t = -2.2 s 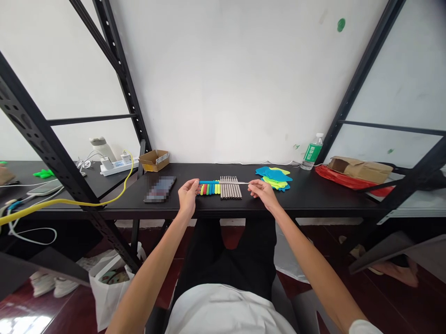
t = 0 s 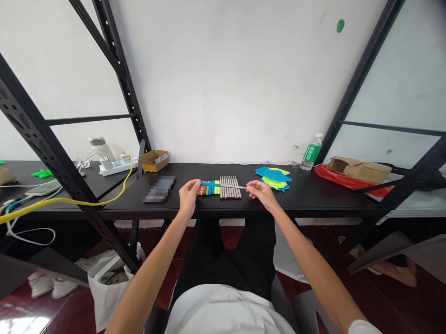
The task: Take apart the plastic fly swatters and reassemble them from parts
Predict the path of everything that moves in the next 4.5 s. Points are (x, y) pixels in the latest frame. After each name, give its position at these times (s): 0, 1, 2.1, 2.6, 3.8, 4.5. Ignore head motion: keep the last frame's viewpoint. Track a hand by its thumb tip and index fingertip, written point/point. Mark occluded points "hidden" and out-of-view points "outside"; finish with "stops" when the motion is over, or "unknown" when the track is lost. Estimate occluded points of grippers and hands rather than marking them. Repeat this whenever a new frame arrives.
left hand: (201, 181)/(201, 181) (205, 182)/(206, 183) (202, 181)/(201, 193) stops

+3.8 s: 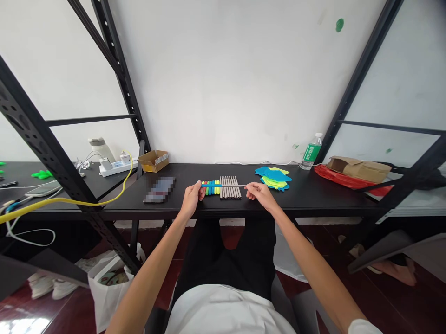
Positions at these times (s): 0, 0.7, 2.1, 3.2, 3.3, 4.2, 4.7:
left hand: (202, 181)/(201, 193) (203, 181)/(202, 194) (206, 183)/(205, 197) (211, 187)/(212, 192) (210, 186)/(212, 194) (211, 186)/(211, 200) (209, 186)/(211, 195)
right hand: (248, 186)/(246, 190) (246, 189)/(247, 190) (249, 185)/(250, 197) (250, 184)/(253, 196) (251, 182)/(252, 195) (251, 183)/(255, 196) (252, 181)/(248, 188)

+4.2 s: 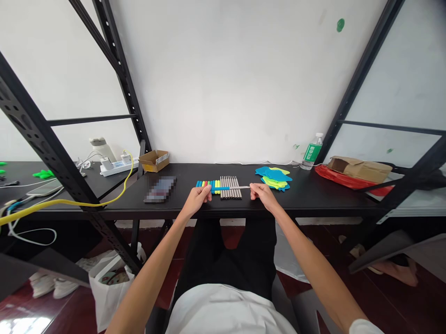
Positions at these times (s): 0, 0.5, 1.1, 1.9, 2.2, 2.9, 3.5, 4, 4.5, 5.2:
blue mesh swatter head: (277, 184) (277, 184) (277, 184) (278, 184) (279, 184) (279, 182) (280, 179) (281, 177) (298, 175) (302, 171)
right hand: (251, 183)/(255, 196) (252, 181)/(248, 188) (272, 183)/(272, 181) (278, 183)/(282, 187) (277, 184)/(286, 183) (277, 182)/(282, 183) (286, 180)/(286, 180) (284, 182)/(286, 184) (295, 180)/(295, 175) (295, 177)/(304, 177)

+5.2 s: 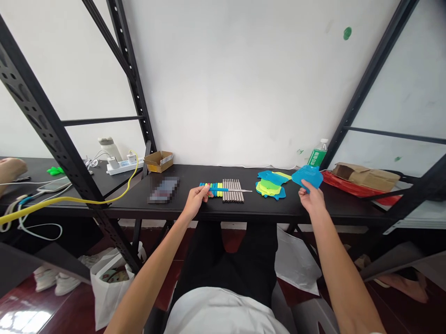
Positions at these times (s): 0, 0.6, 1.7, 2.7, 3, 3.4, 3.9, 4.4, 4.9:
blue mesh swatter head: (307, 177) (280, 174) (292, 172) (275, 179) (272, 183) (284, 164) (275, 169) (277, 173) (276, 179)
right hand: (300, 182)/(309, 183) (279, 178)/(285, 179) (297, 173)/(288, 164) (277, 174)/(276, 168) (276, 176)/(280, 165) (296, 167)/(287, 171) (281, 171)/(282, 184) (270, 179)/(273, 180) (261, 181)/(261, 183)

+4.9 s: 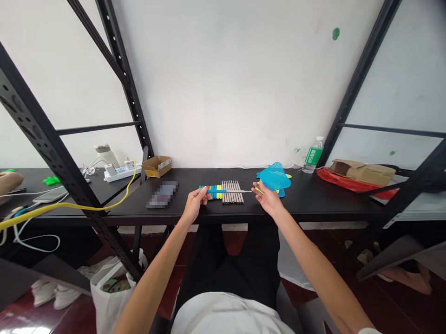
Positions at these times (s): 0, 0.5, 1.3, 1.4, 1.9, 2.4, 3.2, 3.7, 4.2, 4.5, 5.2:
blue swatter handle with metal rod: (226, 191) (227, 189) (231, 191) stops
left hand: (207, 187)/(211, 197) (208, 188)/(210, 200) (216, 194)/(217, 197) (218, 197)/(218, 195) (216, 194)/(217, 206) (219, 198)/(219, 206) (220, 198)/(220, 205) (221, 201)/(222, 203) (221, 201)/(222, 205) (221, 200)/(221, 207) (218, 196)/(220, 205)
right hand: (259, 182)/(259, 184) (254, 185)/(253, 185) (256, 184)/(255, 186) (256, 184)/(255, 186) (257, 184)/(255, 185) (257, 184)/(256, 185) (256, 184)/(254, 184) (257, 184)/(251, 186) (257, 184)/(249, 187) (254, 184)/(250, 182) (252, 185)/(262, 174)

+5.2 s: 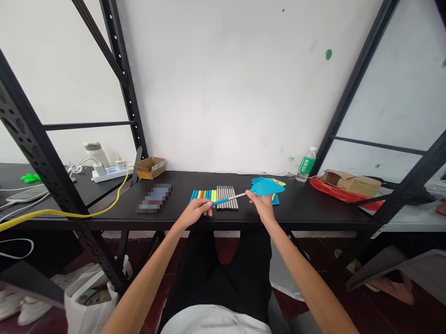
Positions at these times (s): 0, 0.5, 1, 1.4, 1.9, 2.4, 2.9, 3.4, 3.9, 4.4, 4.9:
blue swatter handle with metal rod: (226, 199) (215, 193) (212, 192) (211, 193) stops
blue mesh swatter head: (266, 187) (254, 188) (251, 192) (250, 192) (247, 191) (249, 190) (249, 195) (247, 196) (246, 192) stops
left hand: (213, 203)/(215, 211) (196, 189)/(201, 200) (195, 189)/(197, 199) (192, 188)/(195, 199) (189, 188)/(192, 199) stops
right hand: (248, 192)/(258, 181) (260, 189)/(259, 188) (257, 190)/(256, 188) (259, 192)/(260, 182) (257, 194)/(254, 189) (258, 194)/(255, 187) (256, 191)/(255, 188) (259, 191)/(259, 180) (258, 192)/(256, 184) (259, 191)/(254, 188) (259, 196)/(253, 189)

